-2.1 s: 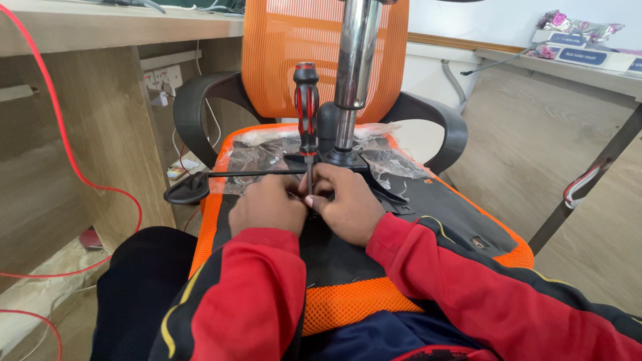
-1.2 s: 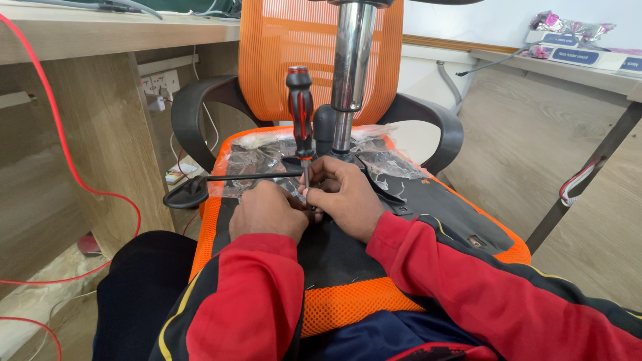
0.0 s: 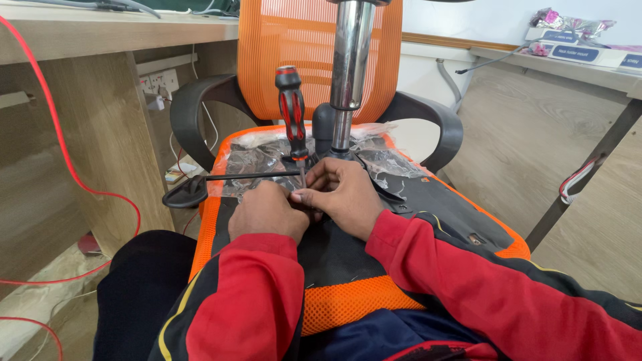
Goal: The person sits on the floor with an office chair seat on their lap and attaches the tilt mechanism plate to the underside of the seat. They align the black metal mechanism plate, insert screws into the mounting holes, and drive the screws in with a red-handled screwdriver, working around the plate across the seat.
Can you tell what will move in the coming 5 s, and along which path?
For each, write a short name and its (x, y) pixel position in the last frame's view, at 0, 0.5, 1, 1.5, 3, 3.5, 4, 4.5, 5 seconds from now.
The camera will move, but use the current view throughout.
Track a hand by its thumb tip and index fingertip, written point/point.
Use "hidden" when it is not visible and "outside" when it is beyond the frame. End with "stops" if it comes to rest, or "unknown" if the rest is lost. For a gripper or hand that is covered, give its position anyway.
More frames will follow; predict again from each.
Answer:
red and black screwdriver: (296, 135) (291, 136) (297, 136) (292, 138) (306, 135) (310, 136) (308, 135) (304, 135) (309, 134)
left hand: (312, 208)/(292, 210) (310, 212)/(292, 209) (307, 209)/(294, 206) (302, 211)/(292, 206) (309, 215)/(295, 210) (303, 210)/(291, 209) (308, 209)/(295, 208) (314, 213)/(294, 187) (316, 213)/(284, 172)
right hand: (296, 194)/(307, 190) (295, 194)/(308, 193) (299, 196)/(311, 194) (302, 199)/(304, 195) (307, 190)/(300, 179) (306, 187)/(307, 178) (297, 194)/(307, 185) (299, 192)/(304, 189) (302, 190)/(300, 183)

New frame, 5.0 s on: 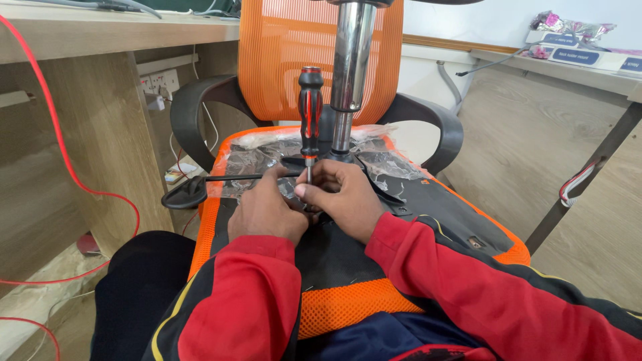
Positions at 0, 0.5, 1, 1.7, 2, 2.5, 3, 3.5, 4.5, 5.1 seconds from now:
red and black screwdriver: (310, 135) (322, 139) (322, 139) (316, 138) (312, 139) (310, 139) (316, 140) (299, 138) (305, 138) (310, 138)
left hand: (316, 214)/(284, 173) (308, 214)/(293, 185) (306, 215)/(300, 203) (306, 213)/(298, 200) (310, 213)/(297, 203) (311, 212)/(297, 201) (311, 218)/(297, 204) (312, 213)/(300, 200) (310, 214)/(302, 198) (310, 214)/(298, 195)

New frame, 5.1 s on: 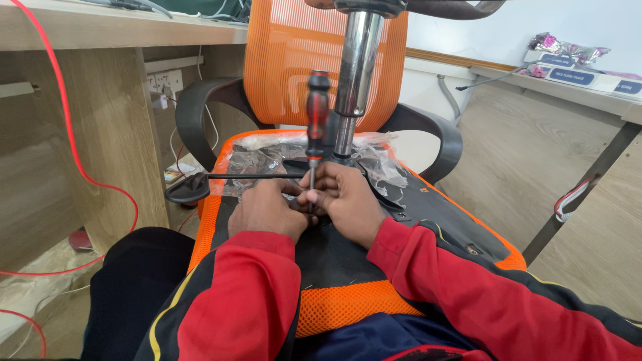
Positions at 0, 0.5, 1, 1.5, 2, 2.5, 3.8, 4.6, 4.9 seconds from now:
red and black screwdriver: (315, 140) (315, 140) (328, 141) (329, 143) (328, 142) (326, 143) (326, 142) (328, 142) (334, 143)

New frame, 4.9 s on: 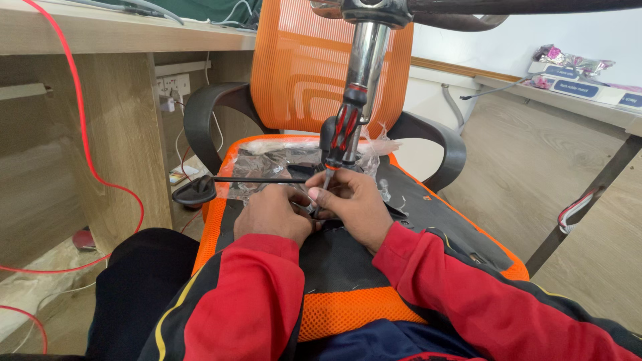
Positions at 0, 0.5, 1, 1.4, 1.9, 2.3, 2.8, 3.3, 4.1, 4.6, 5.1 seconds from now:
red and black screwdriver: (338, 148) (324, 146) (319, 147) (319, 146) (326, 139) (309, 144) (407, 143) (425, 149) (415, 153) (420, 154) (421, 156)
left hand: (312, 223)/(305, 204) (316, 222)/(306, 203) (313, 207)/(308, 195) (298, 104)/(296, 95) (336, 125)/(337, 115) (330, 162)/(310, 173) (335, 219)/(341, 207) (355, 224)/(344, 222) (355, 220)/(359, 208) (367, 226)/(376, 221) (356, 219)/(374, 196)
right hand: (314, 192)/(311, 185) (310, 197)/(308, 187) (310, 204)/(314, 196) (313, 203)/(312, 198) (314, 202)/(312, 195) (323, 204)/(308, 195) (375, 180)/(374, 171) (393, 187)/(392, 181) (388, 192)/(386, 186) stops

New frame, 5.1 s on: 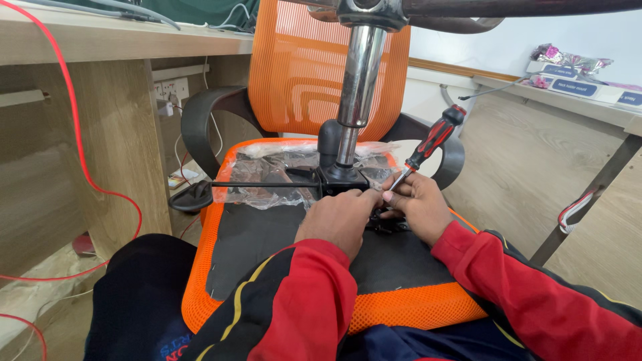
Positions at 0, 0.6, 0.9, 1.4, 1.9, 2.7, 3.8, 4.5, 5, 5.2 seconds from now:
red and black screwdriver: (417, 158) (416, 159) (417, 160) (433, 157) (428, 158) (445, 161) (434, 168) (425, 171) (437, 169) (430, 169)
orange and black chair seat: (345, 253) (345, 253) (345, 253) (345, 253) (345, 253) (345, 253) (338, 246) (326, 248) (318, 242) (318, 242)
small metal screw: hidden hidden (369, 217) (369, 219) (367, 218) (364, 221) (359, 225) hidden hidden hidden
left hand: (353, 223)/(370, 199) (369, 219)/(362, 207) (355, 219)/(362, 211) (369, 225)/(368, 218) (366, 223)/(367, 216) (365, 229)/(370, 219) (354, 232)/(364, 226) (403, 210)/(398, 202) (396, 234)/(395, 231) (395, 237)/(391, 226)
right hand: (387, 193)/(385, 188) (387, 195)/(384, 189) (387, 196)/(383, 190) (399, 190)/(398, 184) (413, 198)/(409, 192) (417, 202)/(415, 196) (413, 207)/(412, 201) (409, 216)/(401, 206) (413, 203)/(411, 201) (410, 204)/(408, 202)

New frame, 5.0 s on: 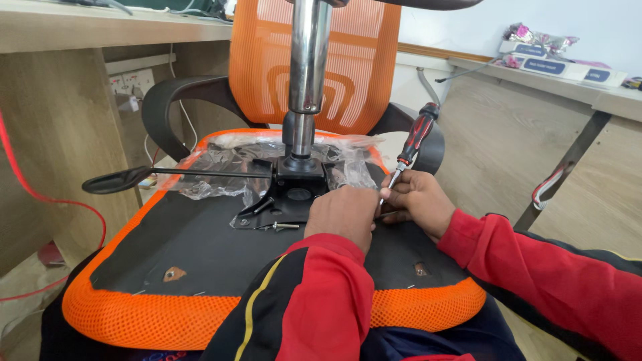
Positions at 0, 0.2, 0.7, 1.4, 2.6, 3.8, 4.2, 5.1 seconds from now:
red and black screwdriver: (407, 155) (401, 155) (399, 155) (398, 151) (382, 130) (365, 131) stops
left hand: (365, 224)/(364, 221) (364, 227)/(359, 216) (359, 221)/(355, 209) (363, 210)/(365, 203) (351, 216)/(355, 203) (351, 224)/(333, 172) (348, 222)/(339, 185) (349, 221)/(347, 195)
right hand: (384, 191)/(382, 189) (382, 192)/(380, 190) (380, 190)/(379, 190) (380, 190)/(378, 189) (365, 179)/(363, 173) (359, 181)/(352, 163) (356, 180)/(362, 170) (363, 178)/(356, 167)

